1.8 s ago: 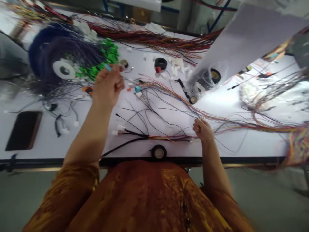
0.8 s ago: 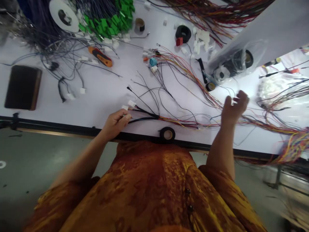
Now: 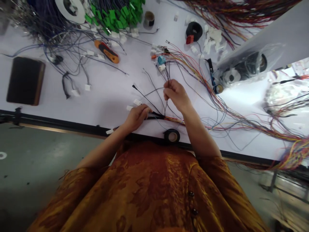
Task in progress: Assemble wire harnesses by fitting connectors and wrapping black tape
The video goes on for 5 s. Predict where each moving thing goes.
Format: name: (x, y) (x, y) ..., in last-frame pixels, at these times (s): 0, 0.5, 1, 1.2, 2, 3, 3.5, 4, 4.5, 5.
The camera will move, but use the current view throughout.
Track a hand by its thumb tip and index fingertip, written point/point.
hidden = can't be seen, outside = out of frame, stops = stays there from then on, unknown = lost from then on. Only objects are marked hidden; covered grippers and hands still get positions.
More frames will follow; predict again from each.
black tape roll: (172, 136) (172, 136) (172, 136) (172, 136) hidden (142, 103) (128, 107) (138, 96) (144, 96) (138, 112)
branched multicolored wire harness: (168, 119) (163, 117) (162, 116) (163, 117) (178, 120) (160, 124) (158, 124) (164, 121) (170, 120) (167, 119)
wire with light blue connector: hidden (136, 101) (136, 102) (138, 104) (134, 105) (116, 100) (112, 96) (114, 96) (118, 98) (115, 94)
left hand: (150, 109)/(152, 114) (134, 94)/(138, 100) (135, 95)/(132, 104) (137, 98)/(133, 106) (134, 103)/(134, 103) (106, 93)/(113, 95) (109, 90)/(115, 92) (106, 90)/(113, 93) (105, 93)/(111, 95) (124, 92)/(129, 97)
right hand: (163, 89)/(165, 88) (142, 100)/(144, 102) (142, 102)/(143, 105) (143, 105)/(145, 109) (140, 112)/(140, 112) (145, 95)/(143, 92) (123, 108)/(121, 99) (137, 99)/(135, 92) (144, 91)/(145, 84) (138, 120)/(138, 109)

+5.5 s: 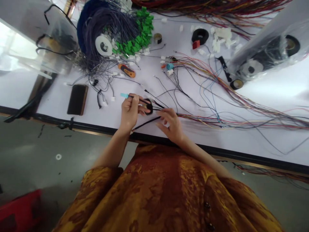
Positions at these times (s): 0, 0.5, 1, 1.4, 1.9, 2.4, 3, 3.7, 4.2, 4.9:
black tape roll: (147, 106) (155, 97) (173, 104) (170, 102) (171, 102) (168, 107) (177, 120) (186, 134) stops
branched multicolored wire harness: (180, 115) (190, 117) (196, 119) (195, 116) (199, 118) (197, 118) (181, 113) (183, 118) (183, 118) (179, 118)
wire with light blue connector: (130, 97) (135, 95) (137, 100) (149, 117) (136, 93) (143, 88) (137, 106) (127, 102) (132, 103) (139, 103)
left hand: (138, 94)/(143, 101) (145, 94)/(149, 101) (161, 106)/(162, 102) (170, 113)/(172, 115) (161, 103)/(162, 105) (164, 108)/(163, 109) (159, 106)/(157, 106) (141, 103)/(144, 111) unknown
right hand: (155, 120)/(156, 109) (165, 114)/(166, 104) (176, 104)/(176, 98) (174, 106)/(174, 101) (165, 111)/(166, 93) (167, 109)/(165, 108) (169, 132)/(170, 131) (176, 113)/(175, 116) (176, 114)/(175, 113) (234, 92)/(231, 89)

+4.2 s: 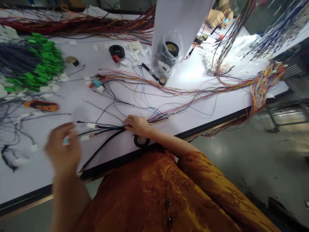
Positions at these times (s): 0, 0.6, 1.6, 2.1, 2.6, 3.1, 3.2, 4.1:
wire with light blue connector: (68, 140) (75, 138) stops
wire with orange connector: (92, 86) (92, 86) (95, 70) (90, 76) (93, 78) (125, 32) (123, 35) (118, 45)
right hand: (125, 126)/(124, 125) (164, 87)/(162, 85) (160, 64)/(158, 62) (163, 72)/(161, 74) (155, 84)/(155, 85) (201, 39)/(193, 47) (233, 32)/(221, 36) (162, 115)/(162, 119)

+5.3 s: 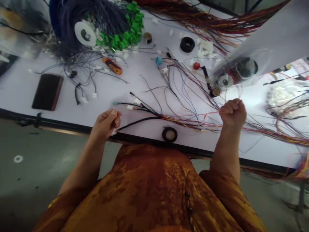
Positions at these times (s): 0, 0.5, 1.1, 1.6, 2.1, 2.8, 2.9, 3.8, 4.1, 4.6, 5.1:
black tape roll: (169, 135) (169, 135) (169, 135) (169, 135) (168, 133) (166, 131) (155, 122) (124, 101) (125, 110) (141, 100) (149, 105)
branched multicolored wire harness: (165, 118) (166, 118) (157, 115) (156, 116) (158, 116) (165, 118) (160, 116) (161, 118) (161, 118) (166, 118) (171, 120)
wire with orange connector: (119, 115) (119, 116) (118, 104) (120, 106) (121, 109) (116, 103) (116, 105) (119, 106) (113, 99) (118, 100) (126, 109)
left hand: (118, 110)/(120, 114) (116, 111)/(120, 115) (114, 98)/(119, 106) (114, 100)/(120, 106) (117, 106)/(122, 108) (109, 100)/(111, 103) (109, 101)/(110, 104) (117, 107)/(118, 106) (107, 95)/(110, 99) (120, 105)/(121, 99) (124, 104)/(125, 103)
right hand: (237, 96)/(235, 105) (160, 99)/(157, 102) (124, 94)/(126, 96) (124, 107)/(127, 111) (124, 107)/(127, 112) (166, 130)/(166, 125) (154, 119)/(155, 114) (124, 95)/(126, 93) (134, 122)/(128, 116) (141, 97)/(143, 93) (148, 109)/(149, 95)

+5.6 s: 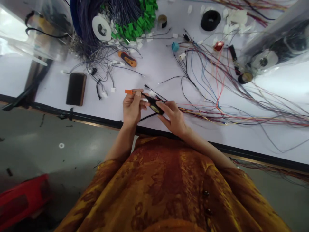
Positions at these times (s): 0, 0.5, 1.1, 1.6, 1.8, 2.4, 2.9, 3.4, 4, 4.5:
black tape roll: (156, 106) (156, 105) (169, 93) (172, 94) (173, 94) (167, 99) (173, 127) (178, 128) stops
branched multicolored wire harness: (183, 110) (185, 108) (193, 110) (195, 109) (195, 112) (196, 111) (182, 105) (182, 109) (178, 108) (178, 108)
wire with orange connector: (134, 92) (133, 89) (136, 90) (154, 120) (137, 89) (140, 97) (133, 97) (130, 97) (138, 94) (134, 95)
left hand: (140, 90)/(144, 93) (137, 86)/(140, 90) (156, 97)/(156, 94) (166, 105)/(168, 106) (156, 94)/(159, 96) (164, 100)/(162, 101) (157, 95)/(156, 99) (144, 94)/(148, 100) (137, 91)/(127, 85) (155, 98)/(148, 85)
right hand: (159, 112)/(156, 101) (162, 111)/(161, 99) (173, 91)/(173, 86) unknown

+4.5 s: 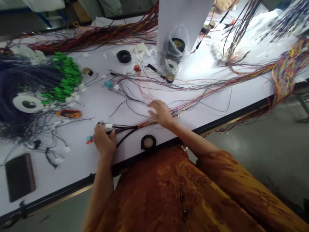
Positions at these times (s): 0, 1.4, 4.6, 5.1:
blue wire with white connector: hidden hidden (117, 167) (101, 133)
left hand: (114, 131)/(102, 124) (113, 129)/(103, 124) (104, 173)/(105, 149) unknown
right hand: (148, 112)/(147, 109) (208, 69)/(206, 73) (122, 172)/(134, 175) (173, 103)/(181, 98)

